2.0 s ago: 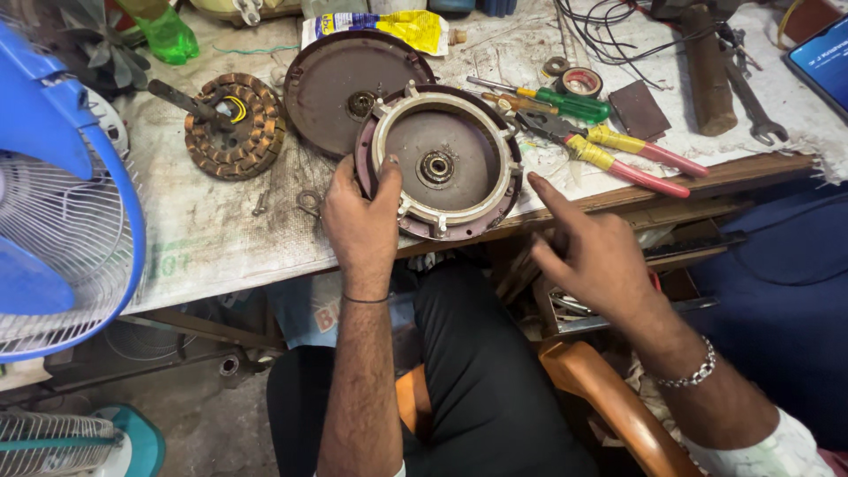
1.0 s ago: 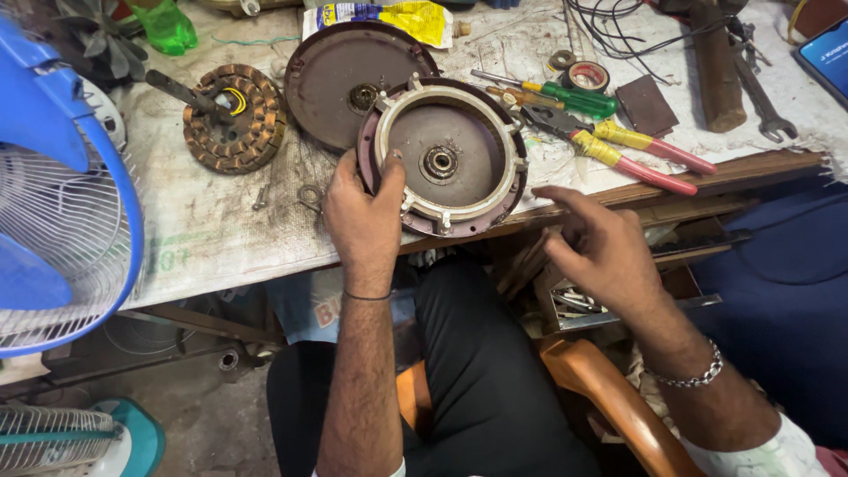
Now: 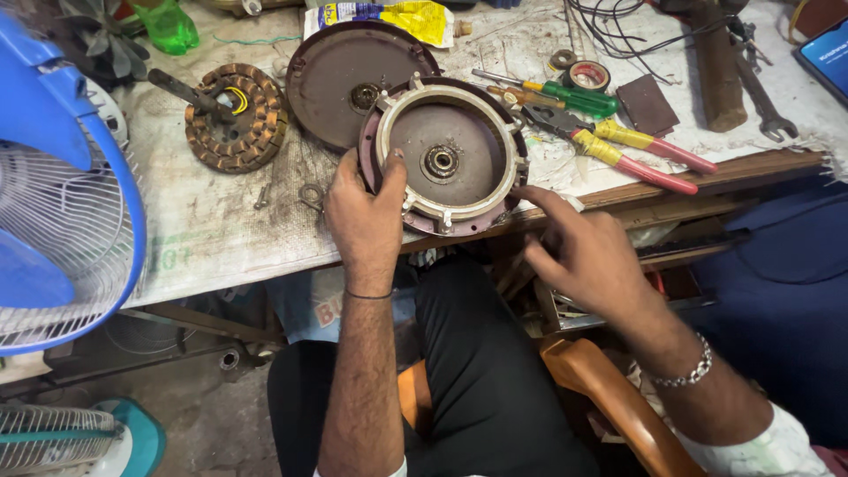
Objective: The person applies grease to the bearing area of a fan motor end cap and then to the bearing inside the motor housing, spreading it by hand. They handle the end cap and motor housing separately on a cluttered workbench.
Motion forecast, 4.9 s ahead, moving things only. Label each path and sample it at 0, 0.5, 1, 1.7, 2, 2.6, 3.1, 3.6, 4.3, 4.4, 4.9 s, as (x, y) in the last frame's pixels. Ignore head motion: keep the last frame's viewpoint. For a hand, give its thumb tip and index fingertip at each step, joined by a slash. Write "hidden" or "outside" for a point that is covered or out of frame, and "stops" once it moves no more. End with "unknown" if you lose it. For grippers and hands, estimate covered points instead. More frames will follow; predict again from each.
right hand: (530, 248)/(520, 191) (523, 245)/(509, 207) (531, 257)/(518, 207) (459, 250)/(473, 154) (453, 248)/(468, 165) (447, 238)/(464, 160) (464, 239)/(474, 161) (454, 240)/(461, 154) (461, 234)/(455, 155) (463, 236)/(457, 161) (470, 227)/(458, 149)

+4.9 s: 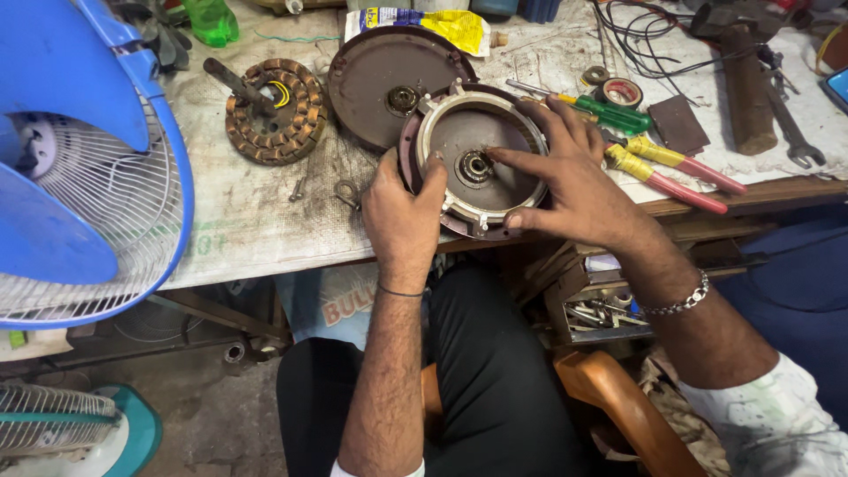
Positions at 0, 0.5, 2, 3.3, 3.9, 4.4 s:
right hand: (504, 233)/(493, 157) (492, 253)/(495, 163) (486, 246)/(502, 153) (477, 265)/(497, 165) (473, 241)/(489, 145) (476, 252)/(466, 155)

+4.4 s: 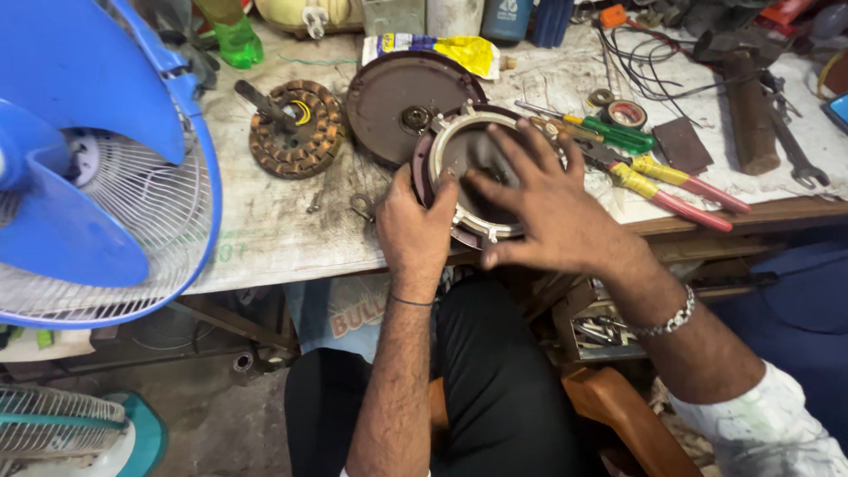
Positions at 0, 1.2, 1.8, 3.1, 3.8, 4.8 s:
right hand: (486, 267)/(477, 173) (503, 276)/(494, 188) (489, 255)/(485, 168) (495, 294)/(496, 185) (502, 263)/(481, 162) (497, 258)/(496, 161)

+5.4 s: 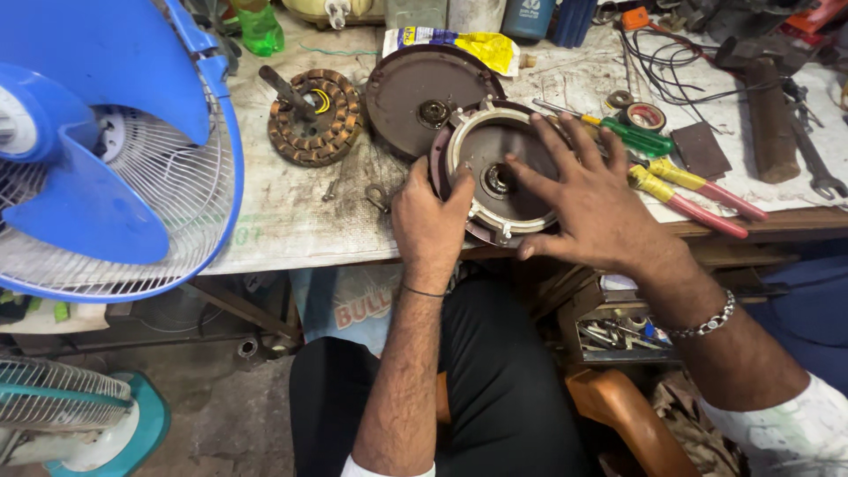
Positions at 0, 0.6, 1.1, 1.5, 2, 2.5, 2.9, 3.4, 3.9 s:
right hand: (513, 259)/(514, 161) (528, 269)/(512, 193) (510, 250)/(498, 162) (510, 250)/(500, 160) (522, 255)/(517, 167) (520, 246)/(517, 163) (523, 249)/(522, 169) (524, 240)/(529, 164) (579, 209)/(532, 158)

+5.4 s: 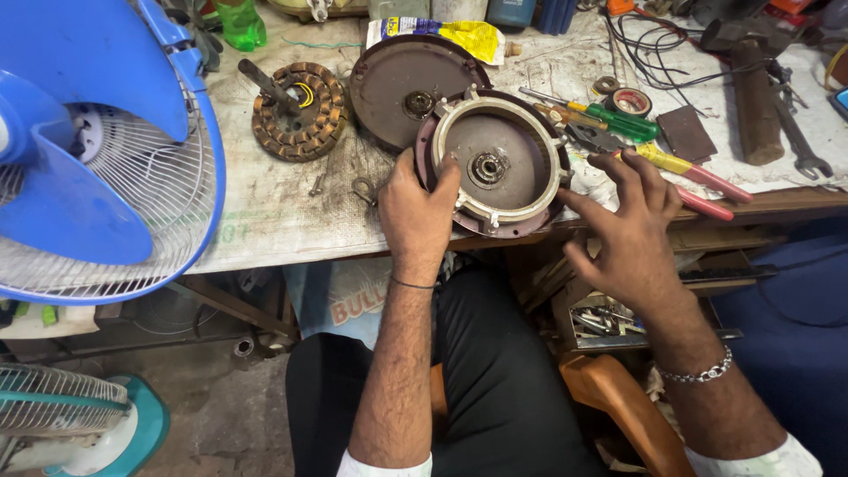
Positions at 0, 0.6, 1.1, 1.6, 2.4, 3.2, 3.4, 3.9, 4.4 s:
right hand: (571, 251)/(564, 198) (576, 246)/(564, 202) (590, 244)/(576, 184) (647, 226)/(605, 191) (557, 284)/(611, 194) (535, 293)/(585, 215) (516, 277)/(573, 200) (519, 292)/(557, 218) (519, 281)/(566, 209)

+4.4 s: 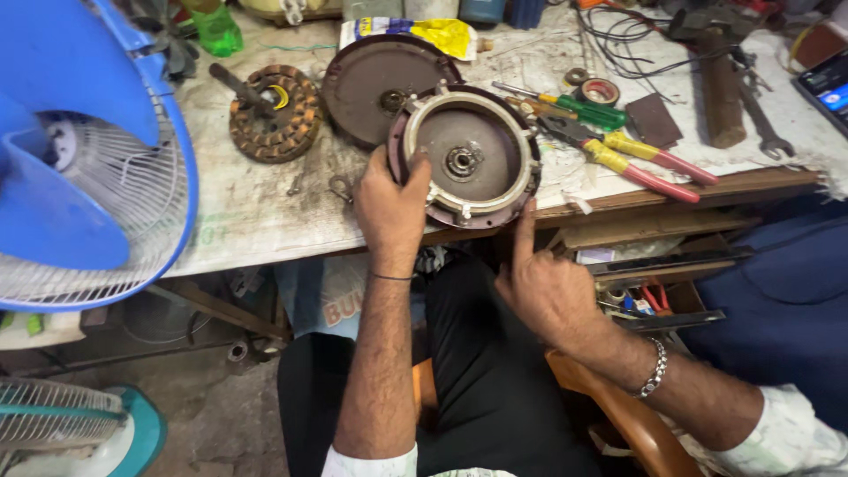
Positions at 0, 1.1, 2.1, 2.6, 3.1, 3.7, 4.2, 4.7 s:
right hand: (500, 273)/(542, 199) (523, 251)/(534, 194) (514, 286)/(515, 217) (468, 239)/(480, 157) (480, 238)/(497, 158) (473, 228)/(485, 152) (467, 234)/(483, 149) (468, 220)/(477, 136)

